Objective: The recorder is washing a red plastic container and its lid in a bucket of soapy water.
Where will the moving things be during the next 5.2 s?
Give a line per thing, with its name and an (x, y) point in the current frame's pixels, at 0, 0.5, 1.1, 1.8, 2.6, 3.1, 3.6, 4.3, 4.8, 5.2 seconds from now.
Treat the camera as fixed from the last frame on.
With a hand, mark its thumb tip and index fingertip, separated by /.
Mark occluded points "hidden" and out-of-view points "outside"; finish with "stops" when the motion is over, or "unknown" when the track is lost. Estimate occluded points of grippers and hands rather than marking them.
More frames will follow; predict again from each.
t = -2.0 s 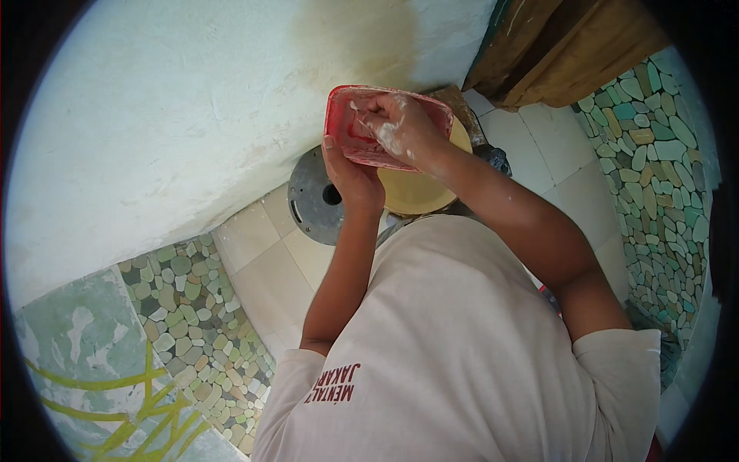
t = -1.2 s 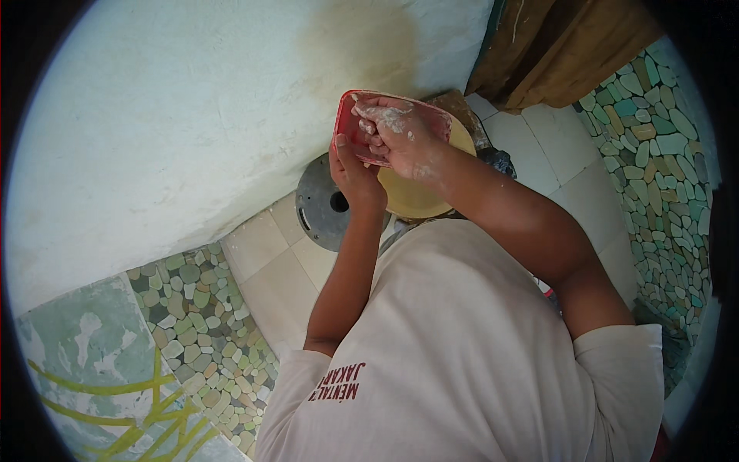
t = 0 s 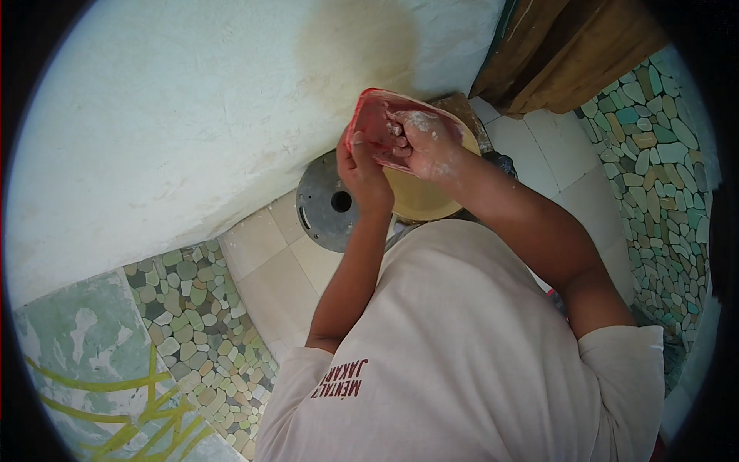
red plastic container: (390, 131) (395, 133) (401, 132) (396, 132) (378, 127) (374, 126) (381, 129) (388, 131) (384, 128) (402, 138)
small thin scraping stick: (387, 110) (386, 112) hidden hidden hidden hidden hidden hidden hidden (427, 107)
left hand: (352, 135)/(358, 124) (355, 135)/(360, 125) (357, 140)/(354, 124) (341, 144)/(350, 125) (339, 146)/(328, 128) (330, 149)/(327, 128) (333, 149)/(331, 129) (340, 149)/(336, 131) (338, 146)/(338, 128) (358, 139)/(361, 133)
right hand: (390, 112)/(391, 112) (389, 118)/(390, 115) (376, 129)/(364, 117) (358, 129)/(356, 126) (365, 118)/(357, 117) (363, 116)/(357, 116) (352, 120)/(347, 121) (356, 122)/(354, 123) (364, 127)/(363, 127) (430, 120)/(431, 120)

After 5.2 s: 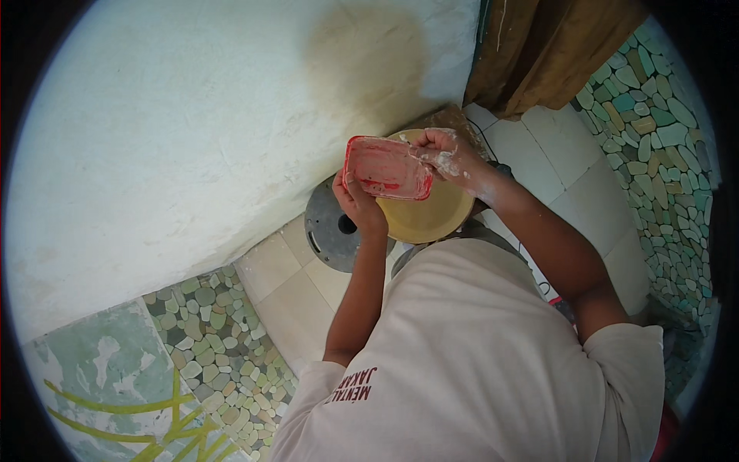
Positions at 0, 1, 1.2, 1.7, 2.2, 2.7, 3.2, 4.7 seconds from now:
red plastic container: (389, 169) (436, 198) (434, 200) (425, 194) (426, 196) (428, 196) (428, 197) (427, 174)
small thin scraping stick: (406, 140) (468, 158) (469, 152) (468, 153) (464, 152) (468, 156) (472, 152) (481, 151)
left hand: (346, 176)/(350, 168) (409, 191)/(426, 195) (409, 191)/(426, 195) (398, 191)/(415, 194) (400, 193)/(413, 197) (399, 189)/(411, 193) (398, 191)/(410, 195) (433, 187)/(447, 176)
right hand: (410, 152)/(411, 152) (472, 162)/(474, 165) (473, 157)/(476, 161) (472, 156)/(475, 159) (470, 157)/(473, 160) (473, 159)/(476, 162) (478, 157)/(480, 160) (487, 154)/(487, 157)

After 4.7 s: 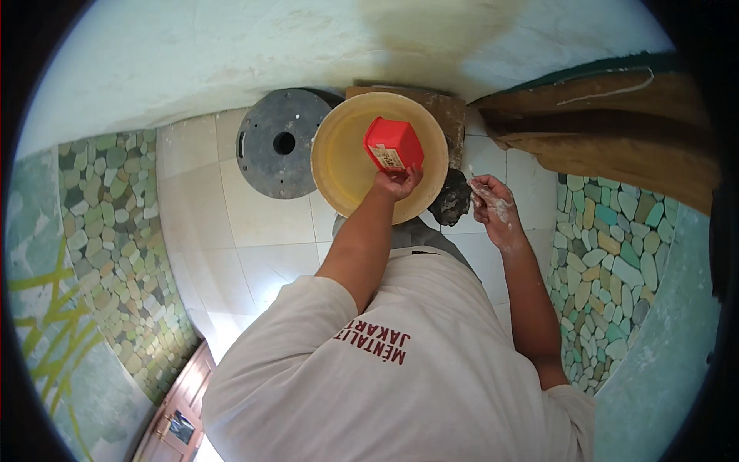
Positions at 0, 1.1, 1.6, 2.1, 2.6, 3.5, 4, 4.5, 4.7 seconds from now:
red plastic container: (394, 146) (399, 168) (391, 163) (395, 166) (396, 165) (388, 153) (393, 154) (402, 156) (399, 157)
left hand: (391, 162)/(412, 160) (370, 154)/(390, 151) (362, 148)/(374, 141) (370, 167)/(385, 162) (370, 163)/(385, 159) (360, 147)/(374, 134) (371, 143)/(383, 135) (377, 140)/(394, 136) (374, 140)/(394, 137)
right hand: (475, 182)/(472, 184) (473, 182)/(470, 183) (474, 184)/(472, 185) (478, 187)/(475, 189) (477, 185)/(474, 186) (474, 184)/(472, 185) (393, 166)/(397, 167) (396, 162)/(397, 162) (405, 173)/(402, 169)

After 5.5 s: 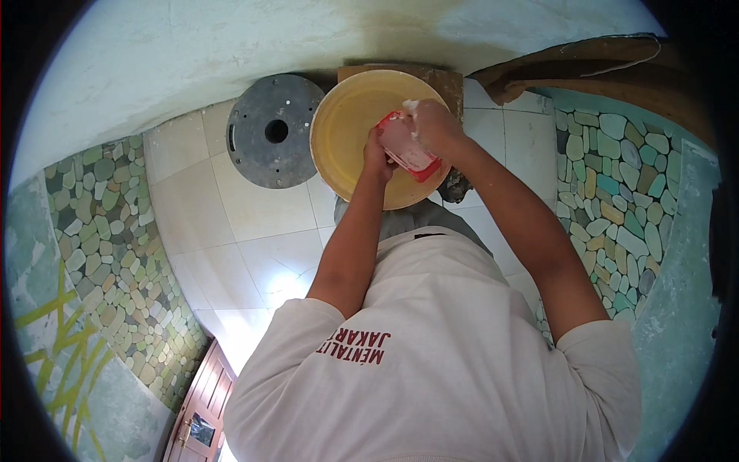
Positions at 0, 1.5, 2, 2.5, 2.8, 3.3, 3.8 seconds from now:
red plastic container: (408, 147) (390, 140) (389, 142) (395, 138) (406, 129) (399, 119) (400, 137)
left hand: (376, 127)/(394, 126) (352, 133)/(367, 132) (349, 131)/(362, 129) (359, 140)/(380, 133) (372, 142)/(400, 131) (391, 143)/(409, 126) (372, 149)/(366, 137)
right hand: (408, 120)/(413, 119) (442, 124)/(447, 125) (446, 128)/(449, 128) (450, 131)/(454, 132) (452, 132)/(456, 134) (452, 127)/(456, 130) (425, 130)/(429, 129)

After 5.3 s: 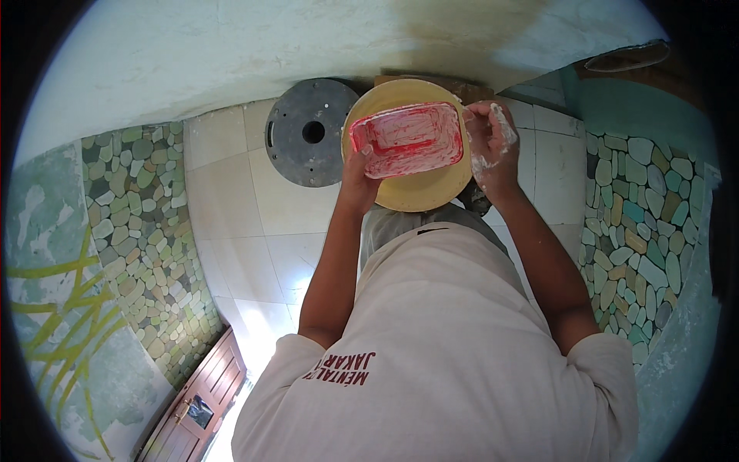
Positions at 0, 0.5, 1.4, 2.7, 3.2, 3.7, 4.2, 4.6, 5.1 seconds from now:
red plastic container: (406, 140) (417, 136) (424, 132) (428, 135) (418, 124) (421, 121) stops
left hand: (368, 147)/(379, 126) (405, 158)/(369, 119) (423, 166)/(368, 122) (416, 150)/(381, 111) (366, 155)/(365, 107) (366, 155)/(362, 103) (358, 157)/(360, 106) (352, 134)/(368, 102) (363, 131)/(370, 102)
right hand: (467, 113)/(467, 112) (458, 151)/(460, 151) (439, 169)/(440, 162) (436, 156)/(434, 145) (403, 163)/(401, 155) (395, 146)/(387, 129) (404, 146)/(399, 138) (391, 128)/(391, 119) (405, 129)/(402, 123)

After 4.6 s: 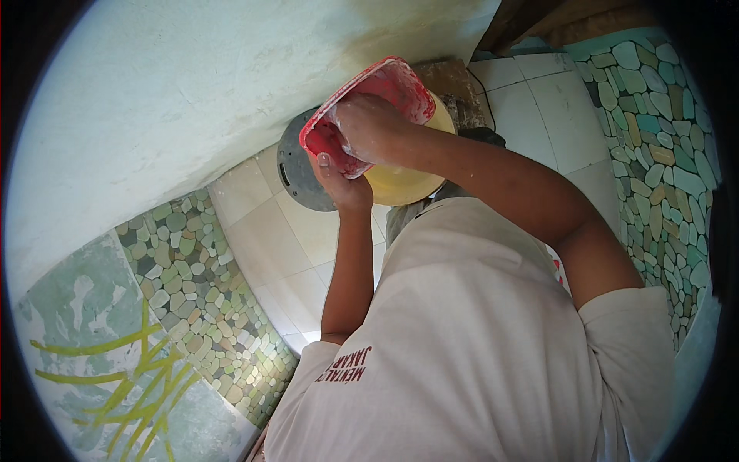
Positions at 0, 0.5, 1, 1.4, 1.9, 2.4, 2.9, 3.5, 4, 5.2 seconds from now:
red plastic container: (366, 115) (366, 116) (374, 117) (341, 128) (333, 185) (354, 206) (366, 198) (374, 191) (370, 164) (379, 144)
small thin scraping stick: hidden hidden hidden (341, 135) hidden hidden hidden hidden (404, 119) (426, 102)
left hand: (313, 156)/(322, 124) (319, 150)/(324, 123) (326, 146)/(333, 127) (308, 159)/(316, 137) (303, 222)/(306, 199) (314, 233)/(326, 214) (321, 219)/(338, 203) (333, 205)/(347, 192) (347, 176)/(340, 168) (362, 149)/(351, 144)
right hand: (347, 137)/(345, 129) (363, 133)/(360, 128) (345, 132)/(350, 127) (356, 141)/(360, 140) (406, 154)/(407, 152) (410, 168)/(412, 166) (404, 173)/(404, 170) (388, 158)/(388, 155) (405, 122)/(403, 133) (427, 107)/(424, 113)

